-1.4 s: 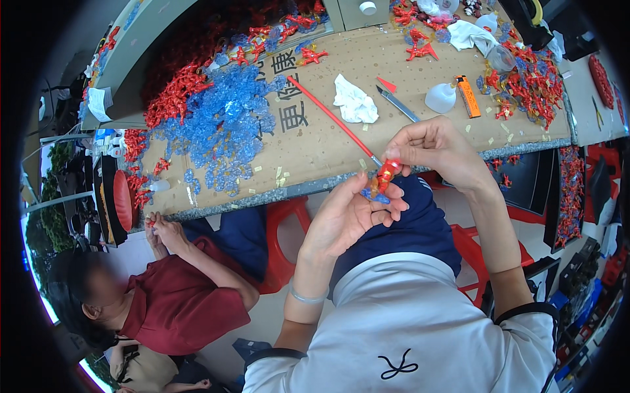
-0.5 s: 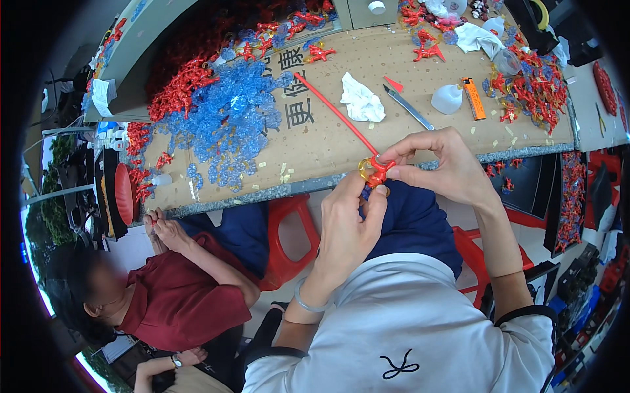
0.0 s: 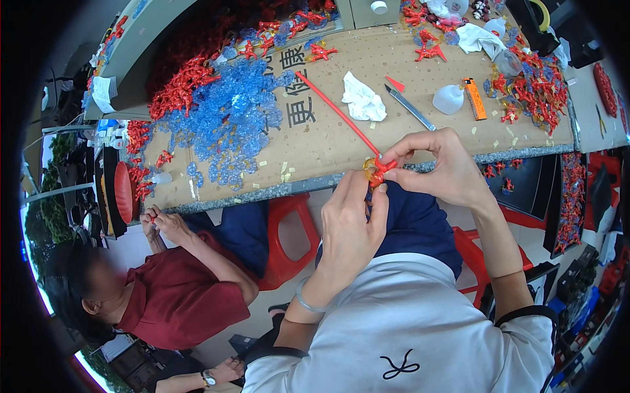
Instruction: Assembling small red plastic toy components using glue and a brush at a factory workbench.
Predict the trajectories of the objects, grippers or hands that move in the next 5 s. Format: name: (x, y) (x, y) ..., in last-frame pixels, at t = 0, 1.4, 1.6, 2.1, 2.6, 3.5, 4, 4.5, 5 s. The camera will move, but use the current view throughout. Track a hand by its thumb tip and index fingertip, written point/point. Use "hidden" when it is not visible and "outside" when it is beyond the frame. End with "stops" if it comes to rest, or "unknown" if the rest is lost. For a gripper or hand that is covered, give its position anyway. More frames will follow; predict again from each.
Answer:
red toy figure with amber ring and blue base: (378, 172) (385, 169) (384, 169) (383, 170) (382, 172) (380, 172) (382, 177) (391, 185) (397, 186)
left hand: (378, 186)/(376, 173) (385, 185)/(380, 173) (386, 186)/(380, 176) (385, 186)/(378, 177) (387, 190)/(379, 181) (384, 185)/(376, 179) (383, 186)/(395, 184) (372, 175)/(410, 199) (388, 189)/(376, 144)
right hand: (393, 176)/(388, 164) (401, 175)/(393, 163) (399, 176)/(393, 165) (398, 175)/(391, 166) (396, 176)/(391, 163) (394, 177)/(390, 162) (395, 162)/(386, 159) stops

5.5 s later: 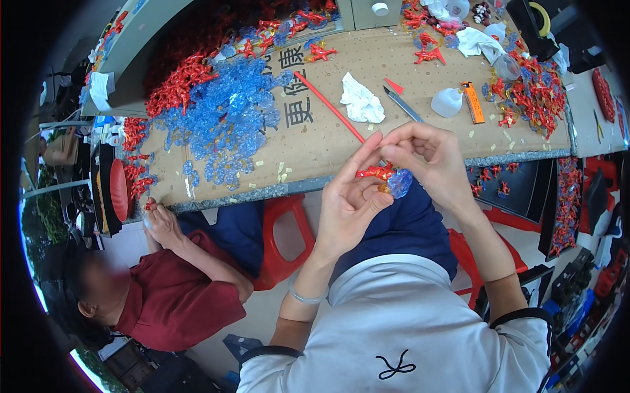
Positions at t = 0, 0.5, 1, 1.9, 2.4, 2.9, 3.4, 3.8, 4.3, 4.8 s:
red toy figure with amber ring and blue base: (386, 177) (391, 181) (392, 187) (381, 175) (380, 174) (371, 169) (370, 184) (364, 189) stops
small translucent glue bottle: (447, 102) (447, 102) (447, 102) (447, 102) (447, 102) (449, 100) (437, 180) (436, 199) stops
left hand: (395, 193)/(376, 137) (384, 183)/(383, 164) (376, 183)/(383, 176) (378, 183)/(378, 166) (378, 182)/(379, 169) (362, 163)/(374, 157) (360, 166)/(378, 162) (355, 174)/(375, 167) (354, 173)/(375, 165) (351, 172)/(369, 169)
right hand: (389, 147)/(385, 144) (407, 179)/(402, 169) (403, 183)/(402, 176) (397, 161)/(388, 156) (393, 164)/(387, 143) (443, 107)/(457, 85) (424, 199)/(442, 157) (419, 217)/(434, 178) (419, 213)/(434, 179) (421, 219)/(435, 177)

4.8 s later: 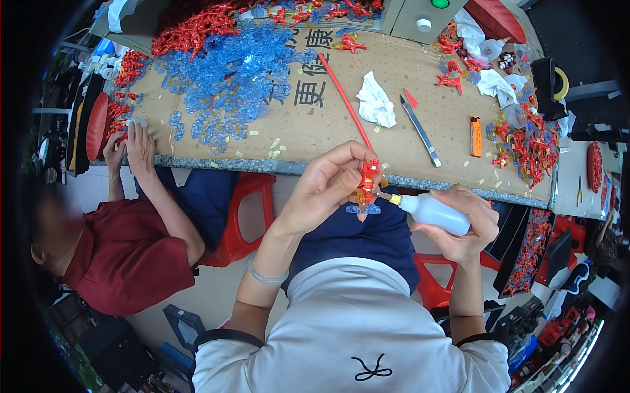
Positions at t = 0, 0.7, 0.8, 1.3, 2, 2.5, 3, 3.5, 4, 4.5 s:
red toy figure with amber ring and blue base: (366, 189) (366, 189) (366, 189) (366, 189) (373, 171) (401, 186) (403, 203) (405, 203) (414, 202) (414, 210)
small translucent glue bottle: (436, 213) (436, 212) (436, 212) (436, 212) (457, 131) stops
left hand: (362, 165)/(375, 168) (360, 167)/(373, 167) (360, 167)/(373, 167) (359, 166)/(374, 168) (358, 158)/(361, 160) (393, 182)/(392, 170) (389, 197)/(395, 184) (393, 195)/(394, 186) (393, 201)/(413, 189) (391, 207)/(411, 198)

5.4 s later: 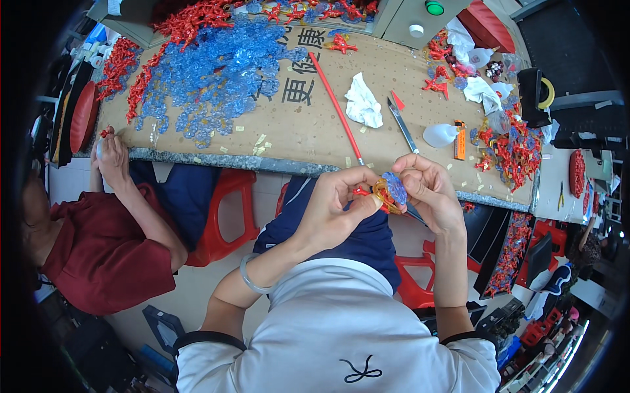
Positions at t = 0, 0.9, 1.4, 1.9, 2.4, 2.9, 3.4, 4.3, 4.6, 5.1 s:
red toy figure with amber ring and blue base: (385, 195) (388, 223) (389, 236) (392, 241) (390, 240) (390, 242) stops
left hand: (378, 204)/(389, 194) (377, 224)/(389, 198) (382, 240)/(389, 215) (387, 245)/(394, 219) (382, 244)/(391, 218) (385, 246)/(394, 221) (385, 244)/(394, 219) (389, 253)/(398, 226) (389, 248)/(394, 221) (388, 247)/(393, 222)
right hand: (404, 179)/(394, 169) (398, 218)/(390, 213) (399, 229)/(392, 232) (400, 232)/(393, 237) (396, 233)/(390, 236) stops

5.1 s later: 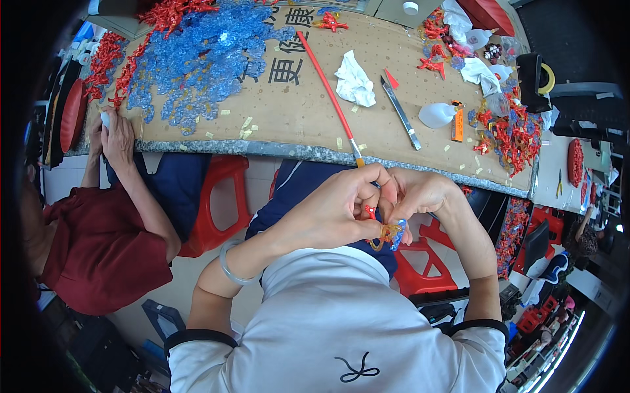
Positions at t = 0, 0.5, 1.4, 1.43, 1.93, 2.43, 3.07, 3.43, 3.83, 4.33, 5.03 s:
left hand: (382, 233)/(388, 206) (381, 232)/(387, 207) (378, 229)/(390, 203) (378, 229)/(390, 203) (379, 227)/(392, 203) (383, 232)/(394, 204) (371, 235)/(385, 207) stops
right hand: (393, 223)/(387, 224) (395, 222)/(385, 225) (390, 220)/(381, 222) (391, 220)/(382, 222) (393, 215)/(377, 211) (391, 221)/(374, 212) (381, 225)/(376, 230) stops

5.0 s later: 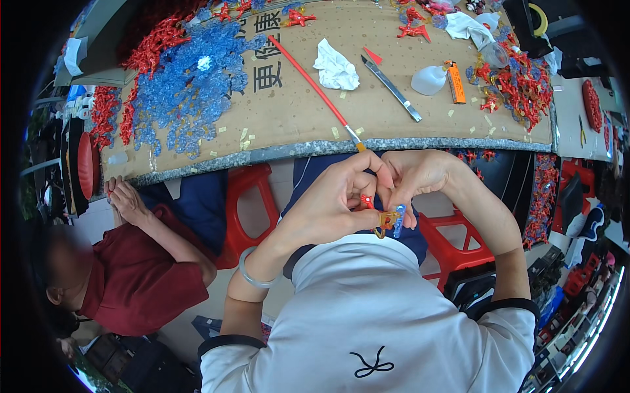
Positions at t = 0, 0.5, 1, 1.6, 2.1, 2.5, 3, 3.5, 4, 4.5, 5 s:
red toy figure with amber ring and blue base: (385, 217) (380, 212) (364, 168) (367, 148) (368, 135) (376, 134) (378, 141) (399, 162) hidden hidden hidden
left hand: (377, 221)/(387, 188) (373, 218)/(384, 189) (356, 168)/(349, 146) (354, 145)/(349, 116) (386, 187)/(352, 107) (384, 185)/(356, 111) (385, 190)/(357, 112) (368, 171)/(335, 105) (347, 138)/(321, 83) outside outside
right hand: (390, 210)/(387, 214) (386, 206)/(383, 210) (390, 177)/(373, 160) (384, 161)/(386, 149) (381, 156)/(384, 149) (384, 160)/(389, 154) (389, 168)/(387, 161) (411, 186)/(412, 180) (404, 197)/(400, 189) (379, 168)/(374, 163) (373, 179)/(367, 174)

